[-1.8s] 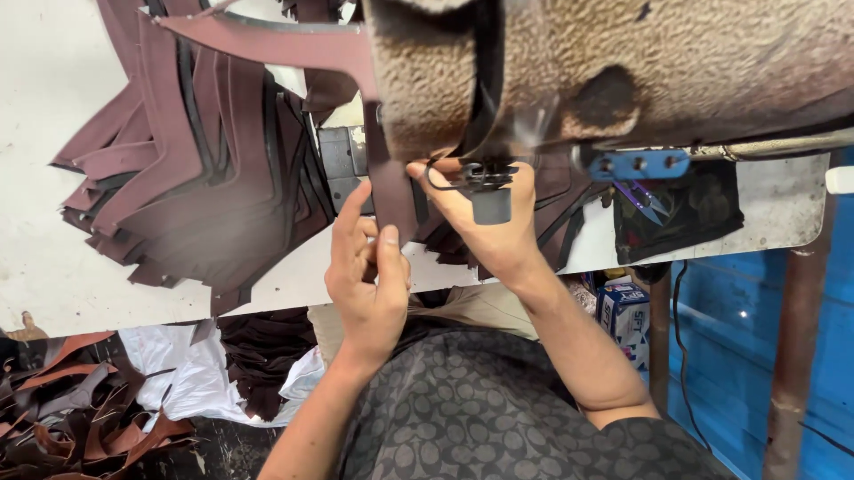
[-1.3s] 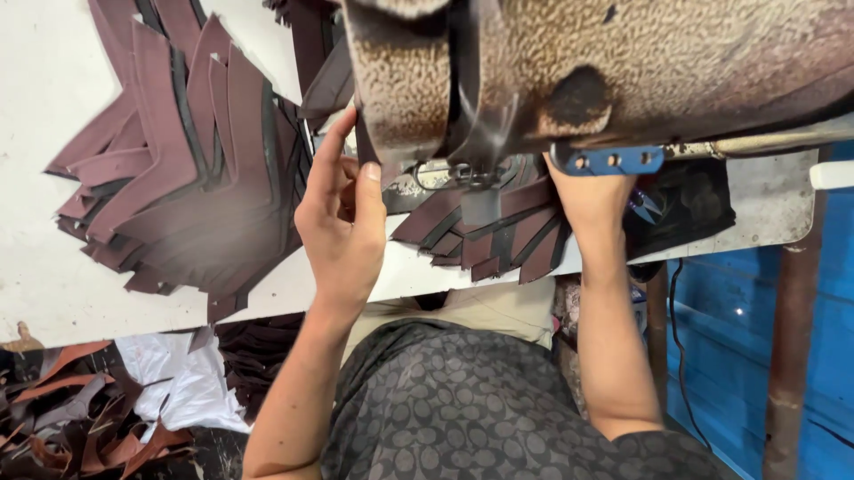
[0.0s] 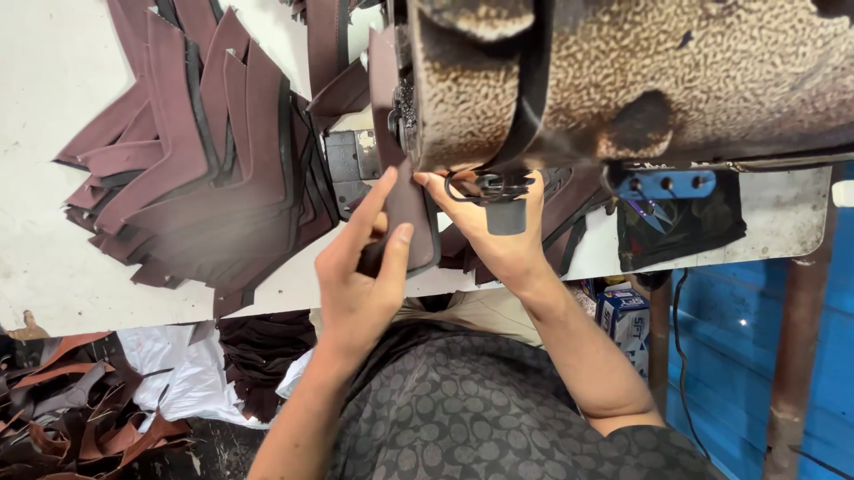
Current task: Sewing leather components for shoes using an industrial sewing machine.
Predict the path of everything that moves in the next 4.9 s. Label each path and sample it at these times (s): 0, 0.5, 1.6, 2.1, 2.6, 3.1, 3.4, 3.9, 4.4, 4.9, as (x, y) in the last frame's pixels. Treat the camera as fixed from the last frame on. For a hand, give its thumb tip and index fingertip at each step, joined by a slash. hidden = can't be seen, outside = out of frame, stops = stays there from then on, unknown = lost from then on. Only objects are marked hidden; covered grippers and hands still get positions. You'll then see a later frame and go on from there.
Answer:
maroon L-shaped leather piece: (414, 233) (384, 171) (385, 141) (390, 132) (382, 86) (279, 71) stops
maroon L-shaped leather piece: hidden hidden hidden hidden (451, 188) (431, 252) (419, 257) (412, 245) (385, 180) (386, 116)
left hand: (406, 227)/(389, 173) (381, 159)/(384, 128) (405, 197)/(370, 134) (394, 222)/(370, 168) (389, 164)/(365, 102) (414, 234)/(382, 179) (396, 202)/(389, 154) (404, 213)/(390, 159) (380, 172)/(383, 135) (380, 133)/(392, 120)
right hand: (434, 188)/(431, 173) (433, 185)/(435, 185) (431, 185)/(428, 166) (448, 179)/(457, 171) (581, 150)/(599, 135) (449, 265)/(461, 204) (440, 182)/(441, 162) (433, 185)/(429, 167) (432, 188)/(430, 172) (436, 176)/(429, 169)

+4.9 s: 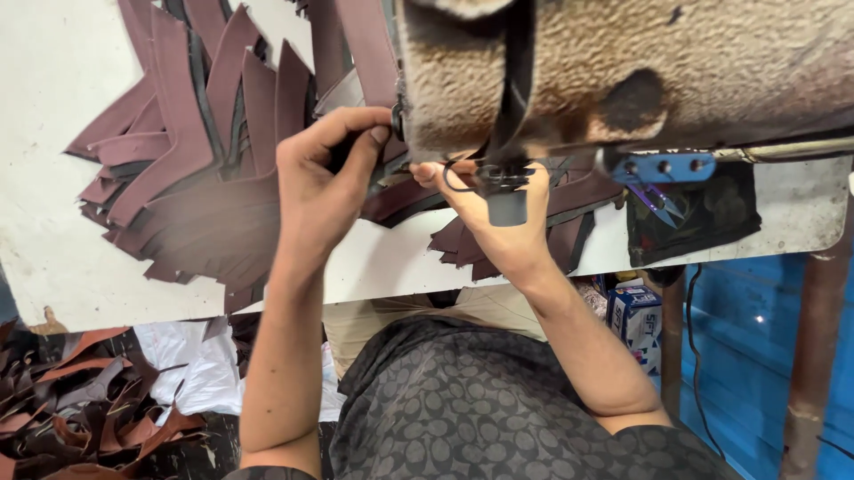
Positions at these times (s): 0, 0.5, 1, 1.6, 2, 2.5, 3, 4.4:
maroon L-shaped leather piece: (379, 113) (369, 130) (376, 96) (374, 83) (276, 50) stops
maroon L-shaped leather piece: hidden hidden hidden hidden (427, 249) (414, 241) (387, 189) (386, 135)
left hand: (377, 131)/(390, 117) (392, 168)/(386, 129) (395, 220)/(368, 170) (383, 149)/(364, 92) (404, 219)/(377, 169) (397, 177)/(381, 128) (380, 195)/(372, 151) (408, 243)/(372, 189)
right hand: (434, 173)/(427, 166) (423, 186)/(425, 174) (467, 156)/(463, 155) (511, 154)/(520, 141) (451, 221)/(451, 185) (425, 180)/(424, 160) (427, 184)/(423, 171) (430, 186)/(432, 173)

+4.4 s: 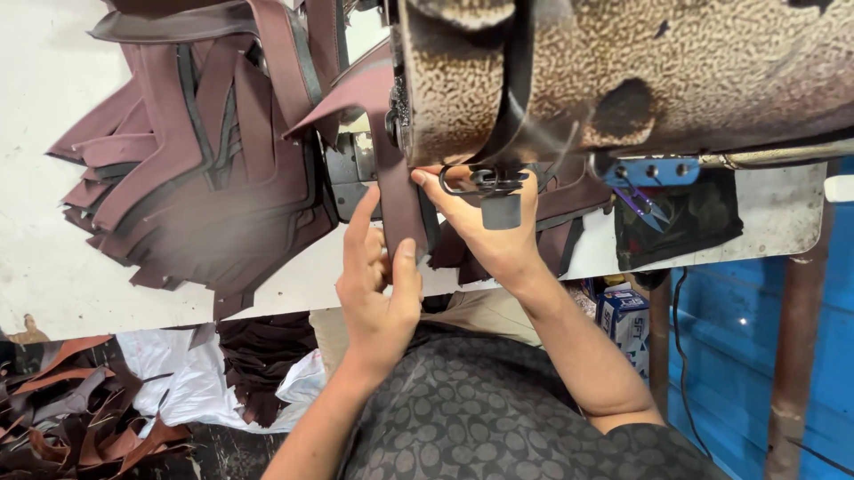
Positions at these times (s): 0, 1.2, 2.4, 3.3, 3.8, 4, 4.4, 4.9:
maroon L-shaped leather piece: (387, 133) (377, 68) (377, 68) hidden hidden hidden hidden hidden
maroon L-shaped leather piece: hidden (423, 241) (377, 162) (368, 129) (372, 103) (376, 84) (371, 70) (345, 52)
left hand: (407, 242)/(371, 187) (400, 203)/(377, 150) (380, 155)/(378, 120) (387, 160)/(385, 133) (399, 255)/(367, 200) (392, 229)/(363, 176) (383, 169)/(356, 105) (416, 231)/(380, 173)
right hand: (430, 184)/(431, 172) (442, 197)/(445, 169) (425, 180)/(427, 158) (422, 182)/(421, 166) (426, 186)/(425, 168) (463, 170)/(466, 174) (512, 158)/(516, 161) (439, 259)/(477, 235)

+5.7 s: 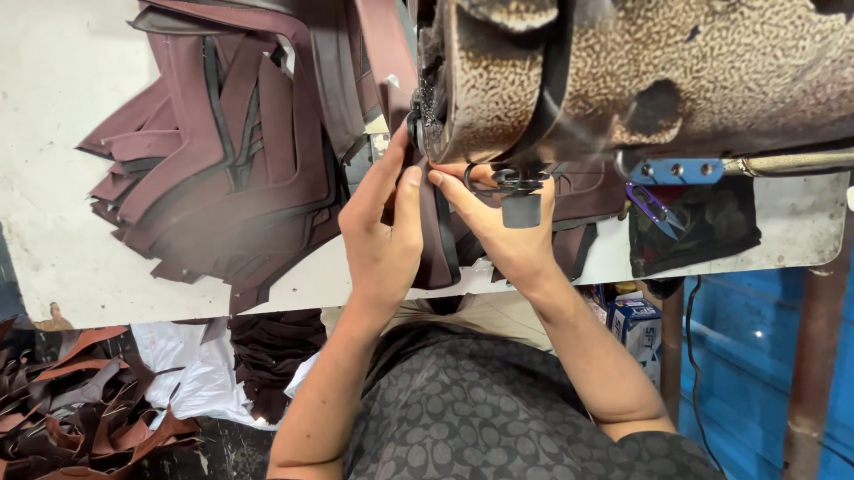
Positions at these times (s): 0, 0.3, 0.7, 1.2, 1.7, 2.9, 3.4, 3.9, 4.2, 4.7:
maroon L-shaped leather piece: (432, 233) (419, 215) (407, 178) (405, 101) (407, 145) (393, 84) (360, 120) stops
maroon L-shaped leather piece: hidden hidden hidden hidden hidden hidden (439, 250) (429, 233) (421, 218) (402, 171)
left hand: (414, 175)/(403, 127) (417, 227)/(403, 171) (401, 180)/(397, 134) (406, 129)/(416, 116) (418, 165)/(413, 133) (401, 163)/(384, 105) (420, 218)/(400, 168) (412, 179)/(400, 128) (417, 235)/(406, 181) (400, 172)/(399, 131)
right hand: (444, 181)/(444, 165) (447, 181)/(445, 161) (445, 184)/(446, 175) (450, 179)/(445, 168) (446, 180)/(453, 172) (518, 164)/(525, 163) (465, 221)/(469, 185) (440, 184)/(444, 178) stops

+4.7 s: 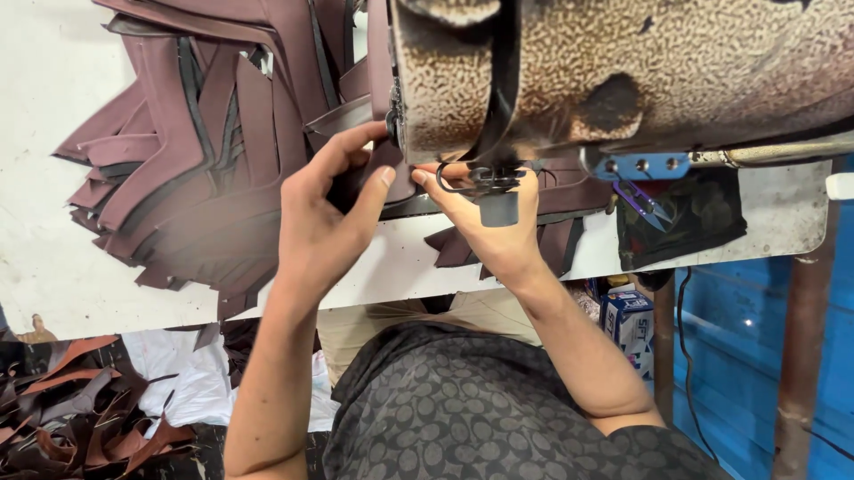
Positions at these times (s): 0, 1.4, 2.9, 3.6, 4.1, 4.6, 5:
maroon L-shaped leather piece: (384, 171) (380, 108) (383, 48) hidden hidden hidden hidden
maroon L-shaped leather piece: hidden hidden (421, 238) (391, 194) (378, 99) (399, 163) (386, 150)
left hand: (383, 172)/(380, 130) (404, 259)/(372, 205) (400, 203)/(383, 151) (382, 203)/(377, 156) (379, 134)/(391, 115) (402, 175)/(391, 135) (400, 185)/(368, 129)
right hand: (424, 181)/(428, 176) (429, 185)/(432, 171) (432, 179)/(428, 157) (428, 179)/(423, 162) (433, 172)/(430, 175) stops

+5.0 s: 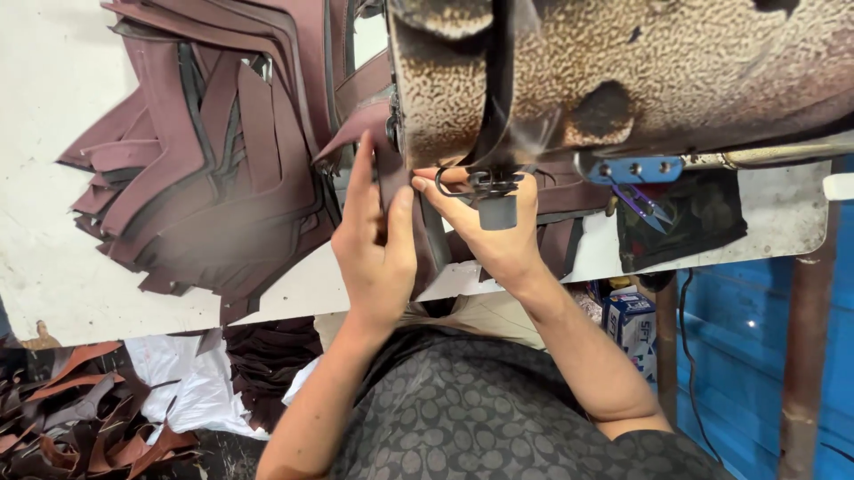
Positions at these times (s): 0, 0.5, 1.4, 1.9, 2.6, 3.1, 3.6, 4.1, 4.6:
maroon L-shaped leather piece: (390, 157) (385, 118) (373, 77) (373, 77) (373, 77) hidden hidden hidden hidden
maroon L-shaped leather piece: hidden hidden (418, 246) (420, 247) (384, 190) (376, 127) (375, 144) (378, 137) (383, 148)
left hand: (403, 192)/(371, 136) (397, 223)/(371, 171) (403, 241)/(368, 189) (397, 206)/(385, 159) (382, 194)/(378, 151) (387, 134)/(396, 121) (385, 174)/(388, 151) (379, 167)/(387, 146) (390, 174)/(388, 146)
right hand: (430, 189)/(434, 177) (466, 167)/(473, 177) (443, 243)/(455, 205) (429, 186)/(428, 171) (426, 189)/(427, 181) (438, 184)/(438, 181) (425, 188)/(428, 177) (428, 186)/(429, 180) (426, 187)/(421, 166)

